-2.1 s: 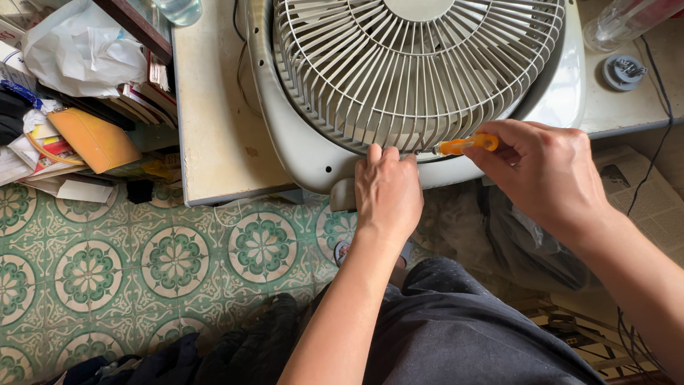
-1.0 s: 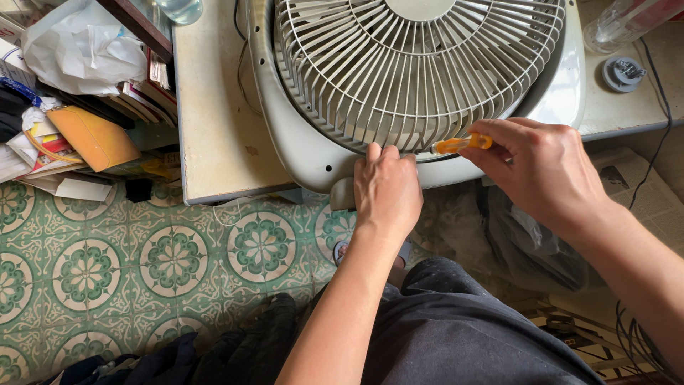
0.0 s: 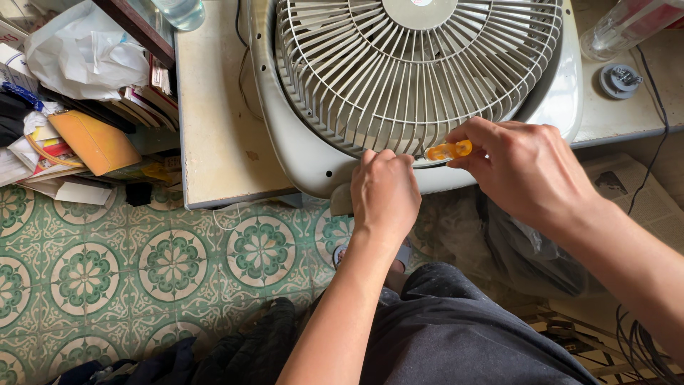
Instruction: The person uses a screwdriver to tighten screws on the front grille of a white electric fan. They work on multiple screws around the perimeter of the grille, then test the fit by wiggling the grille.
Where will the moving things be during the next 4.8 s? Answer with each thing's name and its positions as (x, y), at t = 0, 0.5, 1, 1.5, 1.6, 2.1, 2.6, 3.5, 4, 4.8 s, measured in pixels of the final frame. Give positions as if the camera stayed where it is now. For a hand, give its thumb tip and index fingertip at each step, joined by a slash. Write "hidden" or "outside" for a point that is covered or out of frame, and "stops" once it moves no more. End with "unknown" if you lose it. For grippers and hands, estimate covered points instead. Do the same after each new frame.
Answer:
orange-handled screwdriver: (441, 152) (441, 150) (444, 149) (454, 148) (472, 136) (531, 113) (543, 83) (541, 87) (538, 91) (546, 129)
left hand: (408, 166)/(408, 166) (406, 167)/(407, 171) (405, 167)/(406, 172) (404, 163)/(407, 161) (404, 156)/(408, 149) (410, 111)/(365, 77) (371, 78)/(293, 78) (375, 101)/(305, 73) (373, 102)/(304, 75) (350, 77)/(285, 98)
right hand: (461, 155)/(453, 136) (455, 155)/(464, 141) (447, 157)/(471, 143) (467, 160)/(471, 135) (488, 140)/(494, 112) (532, 72)/(530, 58) (511, 62)/(553, 54) (512, 67)/(553, 53) (511, 70)/(548, 56) (516, 47)/(524, 92)

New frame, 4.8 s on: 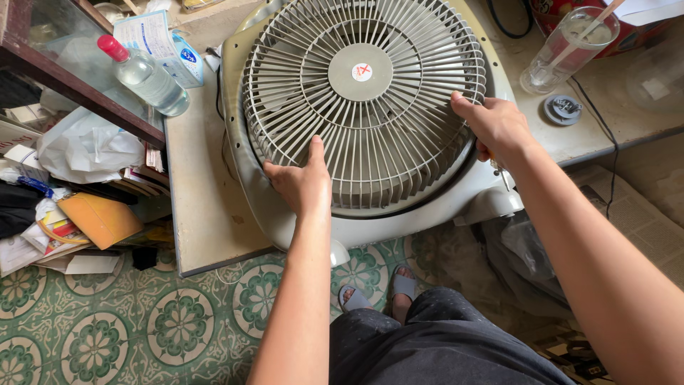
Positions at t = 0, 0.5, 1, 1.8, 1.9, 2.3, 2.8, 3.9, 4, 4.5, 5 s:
orange-handled screwdriver: (496, 160) (494, 162) (492, 166) (471, 113) (465, 114) (450, 113) (453, 128) (532, 137) (544, 133) (593, 128) (611, 144)
left hand: (316, 139)/(264, 163) (318, 142)/(267, 162) (321, 144)/(264, 158) (377, 132)/(303, 112) (388, 128)/(318, 109) (431, 112)/(397, 98) (471, 128)/(446, 114) (541, 127)/(516, 121) (543, 126)/(522, 123) (564, 116)/(551, 120) (590, 122)/(578, 129)
right hand: (452, 96)/(471, 130) (453, 99)/(468, 127) (453, 98)/(473, 134) (469, 122)/(485, 77) (462, 117)/(475, 75) (435, 122)/(465, 98) (455, 136)/(473, 116) (528, 142)/(533, 114) (533, 140)/(546, 110) (573, 126)/(603, 105) (593, 124)/(596, 130)

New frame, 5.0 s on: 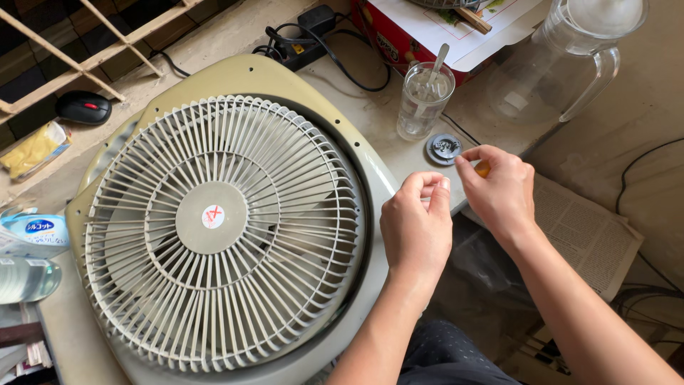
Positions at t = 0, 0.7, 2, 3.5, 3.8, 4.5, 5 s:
orange-handled screwdriver: (482, 170) (469, 155) (457, 141) (460, 147) (449, 164) (427, 192) (414, 199)
small metal screw: hidden hidden hidden (417, 140) (401, 154) (374, 182) (350, 198)
left hand: (444, 181)/(441, 182) (450, 170)/(443, 171) (440, 167)/(437, 171) (418, 152)/(416, 148) (401, 159)/(406, 153) (364, 183)/(370, 174) (348, 207)/(349, 194)
right hand: (459, 157)/(466, 157) (450, 148)/(457, 143) (447, 141)/(450, 139) (427, 135)/(430, 133) (409, 154)/(410, 156) (384, 187)/(384, 180) (383, 206)/(391, 184)

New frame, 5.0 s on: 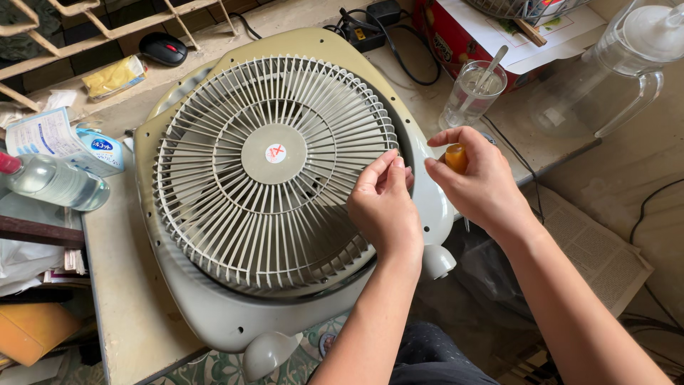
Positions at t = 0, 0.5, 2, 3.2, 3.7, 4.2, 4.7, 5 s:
orange-handled screwdriver: (456, 161) (454, 177) (498, 160) (499, 164) (493, 165) (492, 163) (504, 152) (494, 152)
small metal screw: (399, 153) hidden (431, 165) (432, 170) (431, 167) (422, 167) (435, 155) (429, 156)
left hand: (396, 159)/(397, 151) (395, 167)/(403, 164) (418, 156)/(437, 161) (420, 161)/(437, 169) (420, 161)/(435, 166) (386, 156)/(411, 166) (372, 165)/(394, 169) (377, 165)/(395, 168)
right hand: (428, 163)/(436, 147) (436, 164)/(447, 157) (519, 145)/(522, 145) (514, 149)/(522, 143) (508, 152)/(514, 146) (511, 151)/(516, 145) (520, 138)/(528, 139) (508, 136)/(519, 140)

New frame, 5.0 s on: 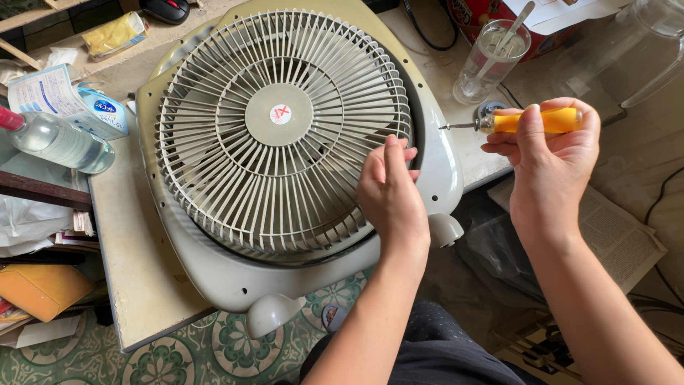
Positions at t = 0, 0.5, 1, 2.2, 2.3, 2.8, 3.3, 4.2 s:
orange-handled screwdriver: (516, 123) (496, 125) (488, 125) (488, 126) (486, 126) (470, 128) (465, 131) (458, 135)
small metal screw: (444, 127) (430, 131) (427, 131) (445, 124) (445, 126) (438, 133) (436, 137) (435, 130)
left hand: (388, 134)/(407, 139) (400, 142)/(392, 115) (389, 173)/(363, 114) (391, 168)/(354, 115) (391, 167)/(355, 116) (391, 177)/(357, 113) (391, 173)/(365, 111) (387, 175)/(367, 119)
right hand: (534, 106)/(545, 110) (509, 110)/(523, 107) (501, 109)/(512, 112) (514, 109)/(497, 119) (513, 106)/(494, 116) (492, 109)/(477, 118) (485, 114)/(470, 122) (479, 126)/(468, 129)

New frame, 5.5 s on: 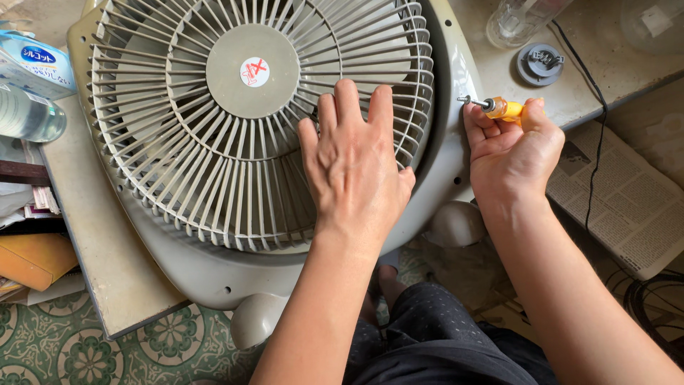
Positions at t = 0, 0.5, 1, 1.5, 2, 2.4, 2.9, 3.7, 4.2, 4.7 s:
orange-handled screwdriver: (502, 108) (502, 108) (519, 105) (517, 96) (517, 89) (514, 88) (509, 88) (498, 87) (494, 89) (489, 87)
small metal screw: (464, 99) (463, 100) (468, 98) (444, 109) (441, 107) (438, 112) (437, 113) (433, 114) stops
right hand: (541, 100)/(514, 104) (542, 99)/(511, 103) (562, 95)/(544, 93) (556, 75)/(562, 73) (549, 68)/(562, 66) (540, 67)/(556, 64) (529, 66)/(549, 62) (511, 71)/(535, 61) (505, 74)/(530, 61) (499, 80)/(523, 61)

